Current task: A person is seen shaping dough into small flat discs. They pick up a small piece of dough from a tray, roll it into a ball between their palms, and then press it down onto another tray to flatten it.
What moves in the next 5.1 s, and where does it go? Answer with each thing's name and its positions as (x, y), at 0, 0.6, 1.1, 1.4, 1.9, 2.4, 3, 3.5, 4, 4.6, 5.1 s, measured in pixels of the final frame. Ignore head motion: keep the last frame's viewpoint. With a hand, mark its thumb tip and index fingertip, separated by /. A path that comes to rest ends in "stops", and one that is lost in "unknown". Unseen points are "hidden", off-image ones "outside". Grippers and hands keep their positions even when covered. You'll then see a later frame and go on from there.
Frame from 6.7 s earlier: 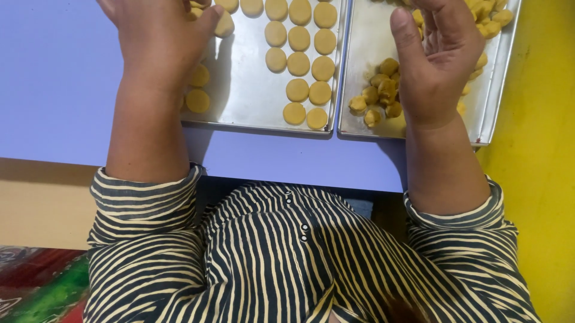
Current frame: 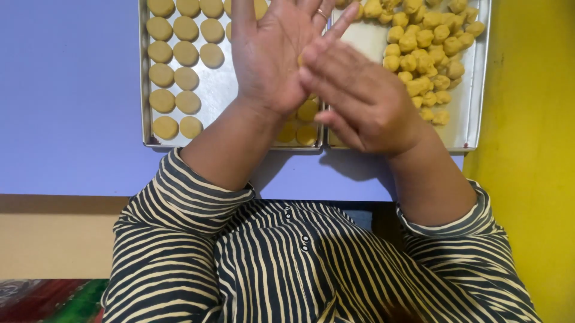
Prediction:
small yellow dough ball: (303, 60) (312, 58) (321, 55) (321, 54) (322, 52) (305, 54) (314, 52) (322, 50) (305, 52) (312, 51) (319, 50)
left hand: outside outside outside outside outside outside (289, 0)/outside outside outside outside outside
right hand: (314, 117)/(304, 77) (305, 112)/(297, 61) (325, 86)/(321, 35) (315, 96)/(306, 54) (327, 82)/(326, 29) (316, 102)/(309, 60) (303, 113)/(298, 58) (329, 82)/(325, 30) (312, 113)/(308, 64) (303, 117)/(297, 68) (324, 84)/(323, 31)

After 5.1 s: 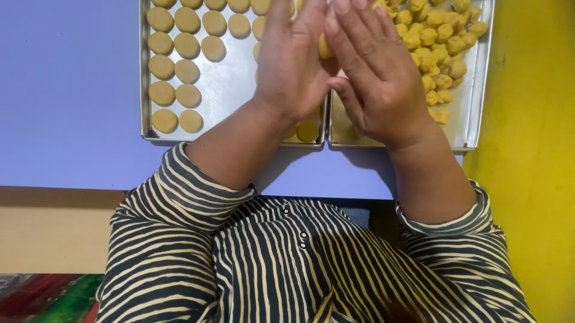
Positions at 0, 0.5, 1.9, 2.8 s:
small yellow dough ball: (326, 46) (314, 52) hidden hidden
right hand: (329, 81)/(330, 26) (320, 104)/(312, 65) (302, 119)/(297, 75) (311, 111)/(310, 58)

